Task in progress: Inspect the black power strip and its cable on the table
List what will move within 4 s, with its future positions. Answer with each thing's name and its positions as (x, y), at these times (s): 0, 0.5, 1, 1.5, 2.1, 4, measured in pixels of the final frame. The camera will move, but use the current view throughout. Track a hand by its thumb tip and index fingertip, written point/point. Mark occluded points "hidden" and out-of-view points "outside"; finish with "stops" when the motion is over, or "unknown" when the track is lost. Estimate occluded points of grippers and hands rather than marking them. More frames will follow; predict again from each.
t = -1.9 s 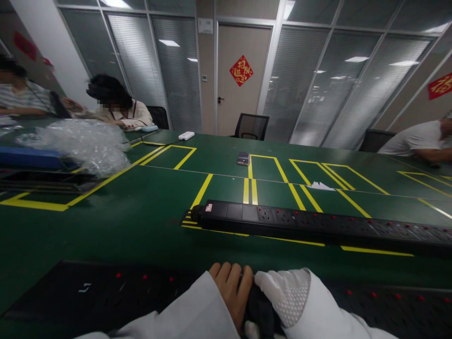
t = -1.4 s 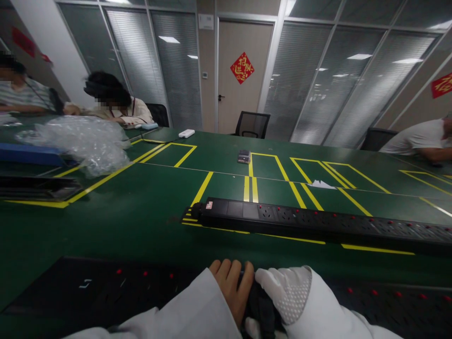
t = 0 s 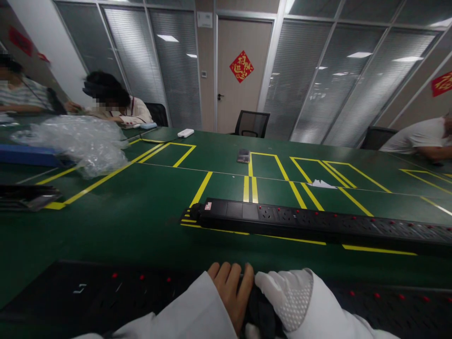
black power plug with cable: (261, 310) (261, 311) (260, 313) (261, 312) (258, 312) (295, 331)
left hand: (238, 278)/(249, 266) (241, 281)/(248, 269) (241, 279)/(249, 268) (240, 280)/(248, 267) (235, 278)/(247, 267) (260, 334)/(249, 265)
right hand: (244, 302)/(259, 285) (261, 286)/(261, 288) (264, 281)/(262, 288) (250, 290)/(259, 285) (263, 282)/(259, 286) (293, 318)/(285, 295)

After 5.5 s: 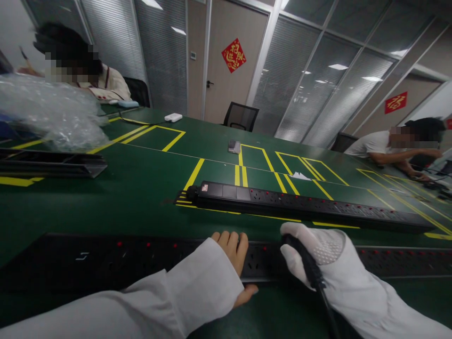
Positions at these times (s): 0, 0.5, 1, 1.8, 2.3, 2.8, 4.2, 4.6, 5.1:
black power plug with cable: (296, 250) (281, 262) (278, 262) (276, 263) (252, 267) stops
long black power strip with display: (266, 262) (262, 262) (260, 262) (263, 261) (244, 264) (245, 262) (247, 263) (247, 261) (250, 259)
left hand: (250, 282)/(242, 234) (249, 281)/(242, 234) (247, 280)/(243, 234) (255, 239)/(255, 239) (235, 240)/(239, 241) (236, 239)/(242, 245) (234, 242)/(243, 237) (233, 240)/(243, 236) (236, 241)/(247, 238)
right hand: (287, 243)/(284, 231) (273, 251)/(272, 243) unknown

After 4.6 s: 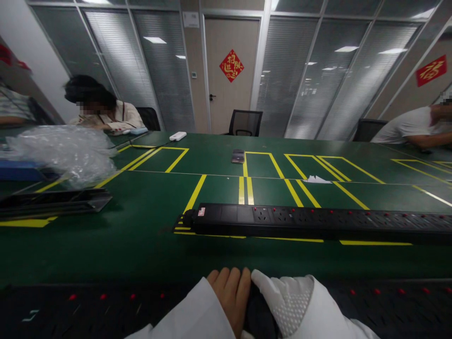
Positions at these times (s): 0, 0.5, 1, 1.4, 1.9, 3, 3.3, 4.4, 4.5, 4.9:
left hand: (233, 279)/(247, 270) (236, 280)/(251, 274) (237, 288)/(249, 279) (238, 288)/(247, 285) (236, 284)/(246, 288) (239, 282)/(254, 267) (239, 281)/(252, 263) (237, 280)/(252, 267) stops
right hand: (260, 294)/(256, 279) (268, 288)/(267, 285) (274, 288)/(271, 291) (278, 276)/(273, 290) (282, 286)/(277, 299) (282, 291)/(276, 288) (278, 270)/(275, 286) (277, 280)/(278, 294) stops

